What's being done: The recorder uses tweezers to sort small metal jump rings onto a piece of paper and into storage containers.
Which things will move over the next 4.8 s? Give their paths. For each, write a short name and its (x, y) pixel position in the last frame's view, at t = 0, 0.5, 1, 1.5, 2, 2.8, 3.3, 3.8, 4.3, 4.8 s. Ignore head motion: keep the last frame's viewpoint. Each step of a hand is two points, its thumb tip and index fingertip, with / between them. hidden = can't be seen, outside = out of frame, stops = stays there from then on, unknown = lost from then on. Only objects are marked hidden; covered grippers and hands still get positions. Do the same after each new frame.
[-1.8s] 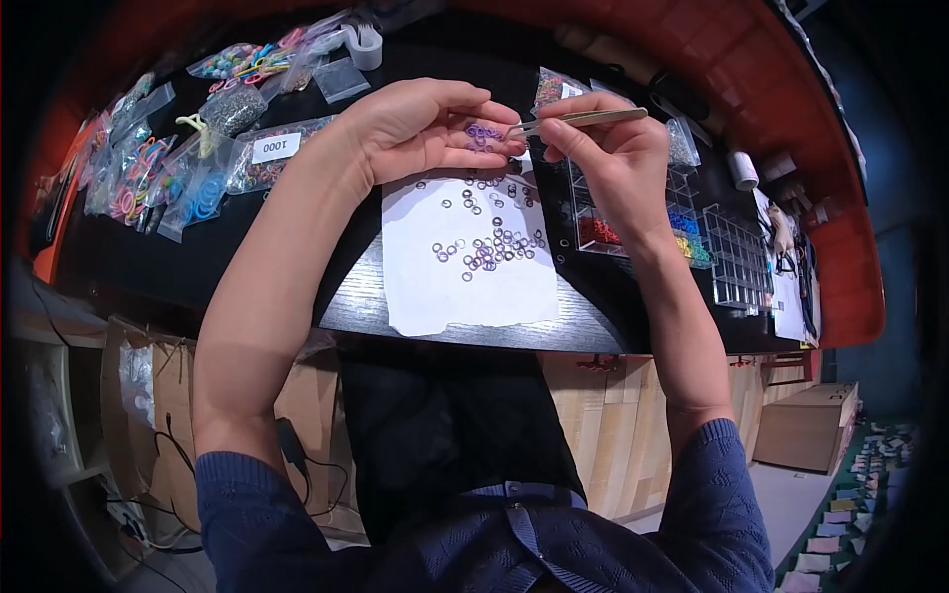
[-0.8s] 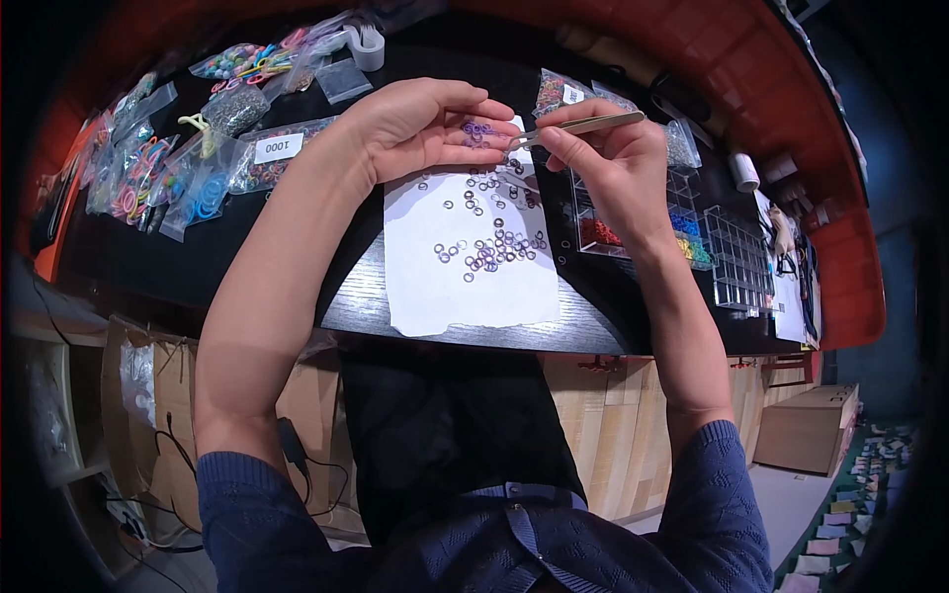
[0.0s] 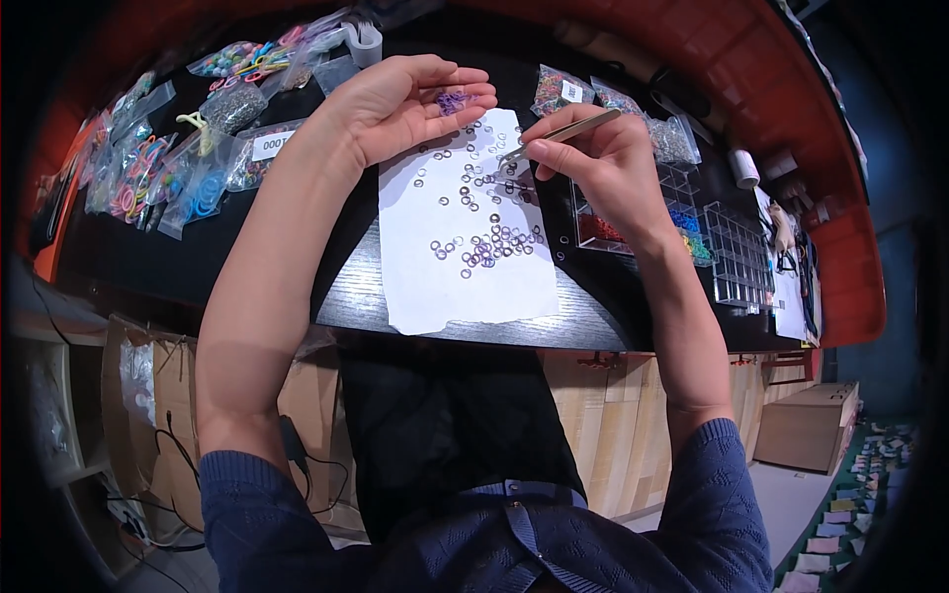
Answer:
curved metal tweezers: (562, 135) (555, 142) (569, 144) (715, 106) (754, 303) stops
bunch of purple jump rings: (452, 102) (454, 105) (473, 132) (441, 123) (574, 133) (659, 174) (662, 174) (668, 176) (670, 217) hidden
left hand: (460, 65)/(478, 81) (464, 66)/(481, 84) (482, 90)/(501, 114) (441, 86)/(464, 100) (584, 95)/(595, 106) (660, 127)/(675, 154) (660, 124)/(676, 153) (673, 133)/(682, 160) (682, 140)/(694, 173) (684, 167)/(693, 144)
right hand: (533, 146)/(529, 139) (521, 158)/(522, 154) (533, 146)/(534, 134) (690, 89)/(692, 83) (755, 297)/(751, 283) (747, 301)/(749, 291) stops

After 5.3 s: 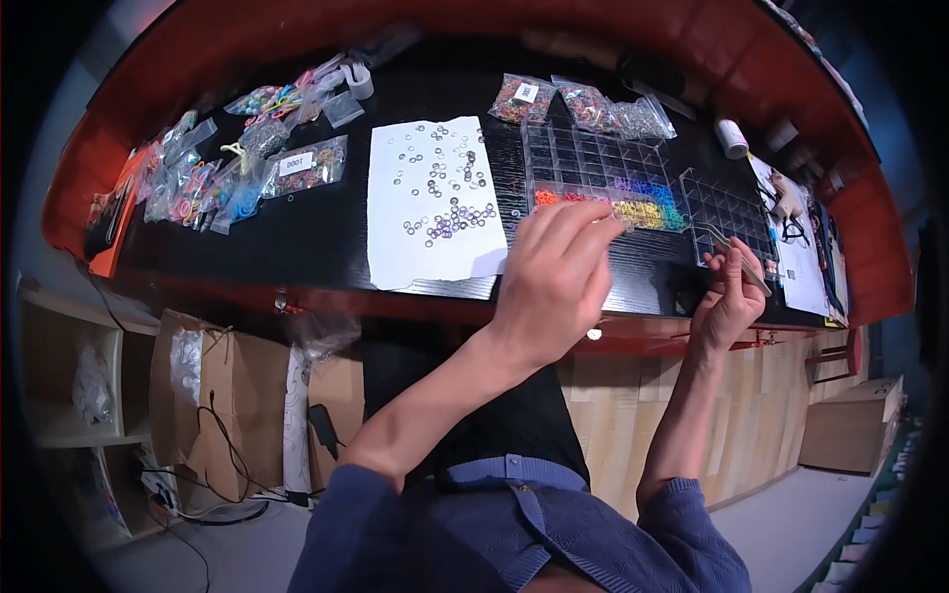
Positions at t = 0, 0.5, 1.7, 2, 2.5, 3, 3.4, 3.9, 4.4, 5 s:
curved metal tweezers: (735, 256) (529, 111) (543, 158) (515, 147) (503, 163) (485, 166) (495, 160) (490, 161) (497, 153) (500, 152)
white sheet of paper: (434, 202) (420, 197) (402, 191) stops
left hand: (598, 250)/(615, 225) (472, 286)/(469, 261) (429, 250)/(433, 219) (408, 226)/(444, 201) (371, 243)/(410, 214) stops
right hand: (737, 250)/(736, 240) (503, 128)/(497, 123) (512, 189)/(509, 183) (489, 164)/(485, 154) (482, 178)/(478, 172) (461, 180)/(454, 175) (475, 172)/(471, 168) (470, 173)/(468, 169) (476, 164)/(471, 159) (476, 166)/(472, 160)

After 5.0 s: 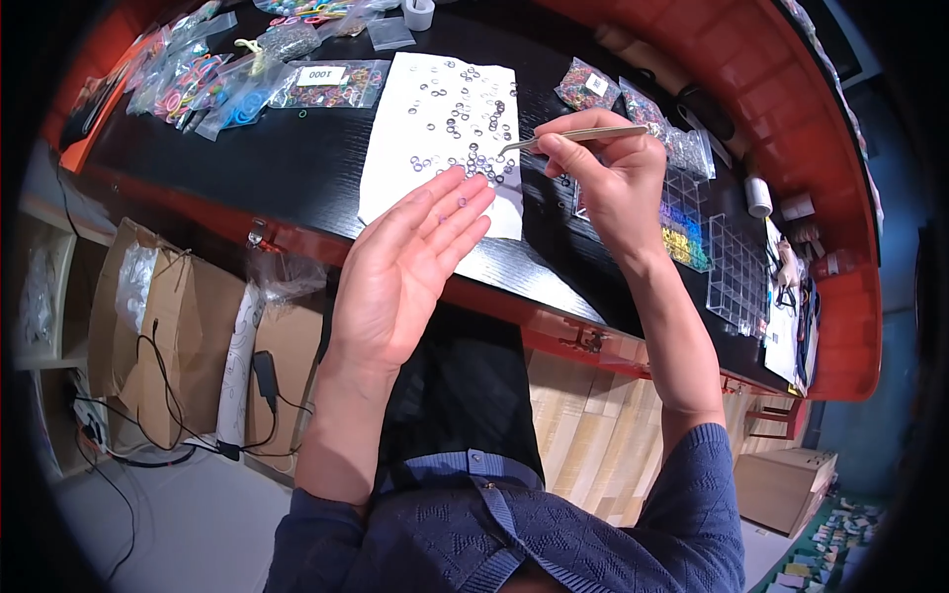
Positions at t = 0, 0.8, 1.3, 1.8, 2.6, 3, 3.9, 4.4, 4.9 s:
curved metal tweezers: (574, 136) (568, 141) (577, 134) (559, 146) (551, 130) (543, 135) (551, 137) (566, 139) (544, 141)
bunch of purple jump rings: (461, 203) hidden hidden hidden (462, 198) (462, 197) (461, 196) (461, 197) (418, 188)
right hand: (543, 141)/(538, 133) (541, 144)/(538, 139) (552, 135)/(549, 129) (532, 151)/(529, 145) (523, 137)/(520, 127) (517, 140)/(515, 137) (523, 143)/(521, 133) (532, 144)/(527, 136) (517, 147)/(513, 140)

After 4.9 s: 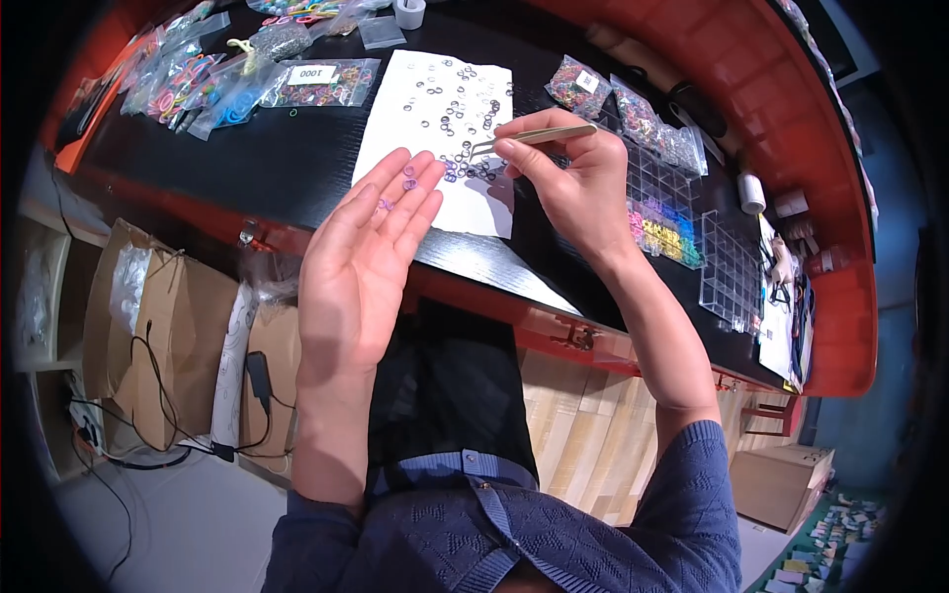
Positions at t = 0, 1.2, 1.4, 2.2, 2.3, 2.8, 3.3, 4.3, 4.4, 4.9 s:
curved metal tweezers: (534, 138) (542, 140) (543, 128) (508, 128) (507, 132) (504, 125) (518, 130) (524, 118) stops
right hand: (507, 144)/(503, 137) (513, 143)/(510, 138) (506, 129)/(502, 123) (479, 141)/(478, 135) (478, 143)/(477, 137) (474, 134)/(471, 125) (489, 140)/(487, 134) (487, 127)/(482, 122) stops

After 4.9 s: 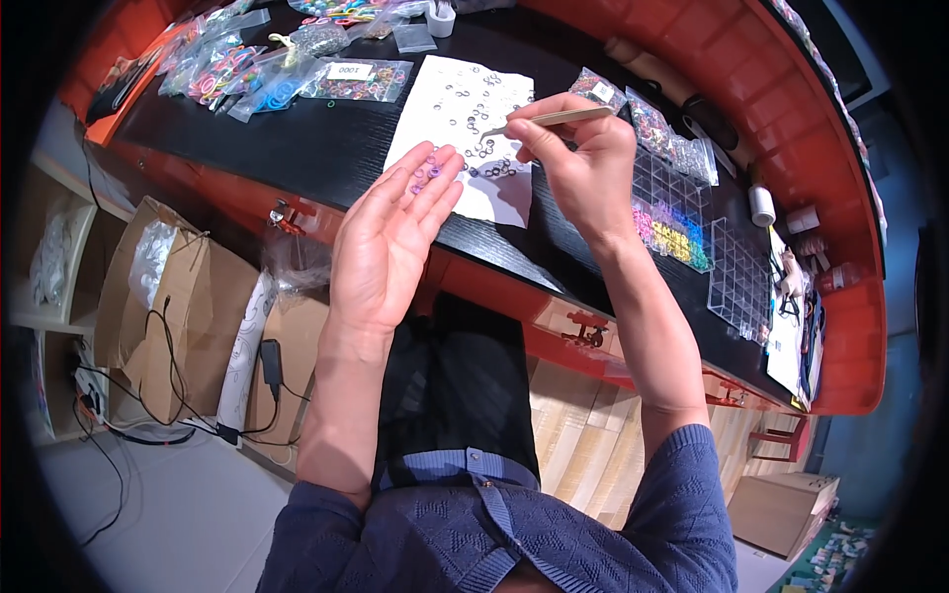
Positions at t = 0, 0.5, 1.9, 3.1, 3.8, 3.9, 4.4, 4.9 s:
curved metal tweezers: (547, 120) (534, 131) (532, 119) (530, 130) (522, 133) (521, 133) (521, 138) (535, 121)
bunch of purple jump rings: (429, 173) (401, 149) (417, 154) hidden hidden hidden (414, 155) (416, 157)
left hand: (395, 167)/(433, 147) (373, 146)/(408, 128) (383, 147)/(422, 132) unknown
right hand: (512, 129)/(509, 125) (506, 141)/(503, 135) (501, 123)/(500, 118) (508, 137)/(505, 135) (495, 143)/(495, 137) (495, 143)/(495, 137) (494, 146)/(494, 145) (499, 127)/(496, 121)

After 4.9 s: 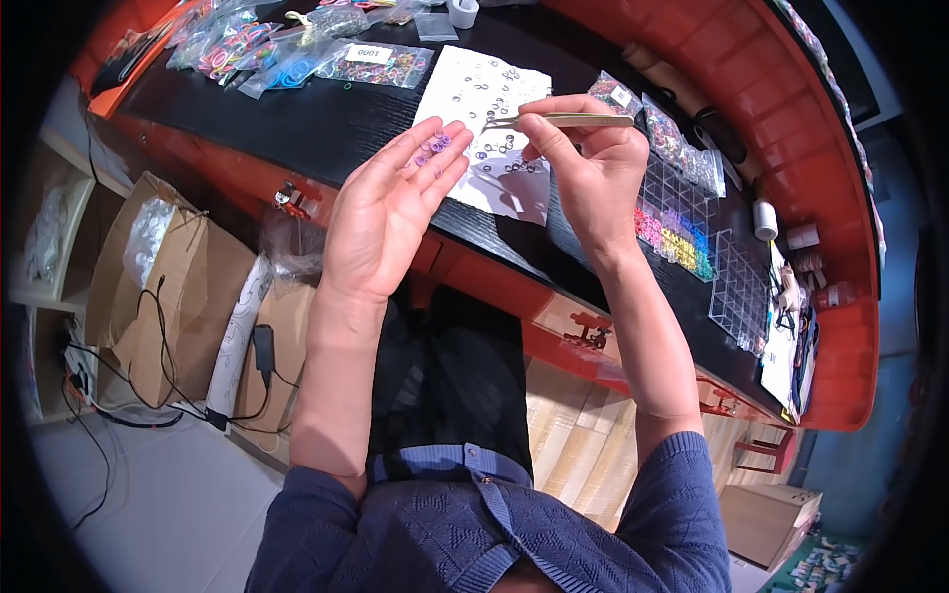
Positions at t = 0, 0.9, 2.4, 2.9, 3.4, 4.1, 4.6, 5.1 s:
curved metal tweezers: (559, 120) (559, 121) (530, 94) (518, 108) (522, 108) (535, 86) (523, 108) (524, 111)
bunch of purple jump rings: (434, 147) (433, 146) (418, 105) (418, 111) (421, 111) (427, 112) hidden hidden
left hand: (403, 137)/(443, 124) (403, 140)/(440, 121) (399, 89)/(426, 78) (396, 92)/(425, 83) (402, 96)/(430, 88) (405, 98)/(435, 91) unknown
right hand: (522, 123)/(519, 117) (529, 121)/(525, 123) (504, 105)/(504, 102) (491, 115)/(490, 115) (495, 113)/(493, 113) (510, 84)/(508, 81) (496, 116)/(494, 118) (496, 118)/(495, 119)

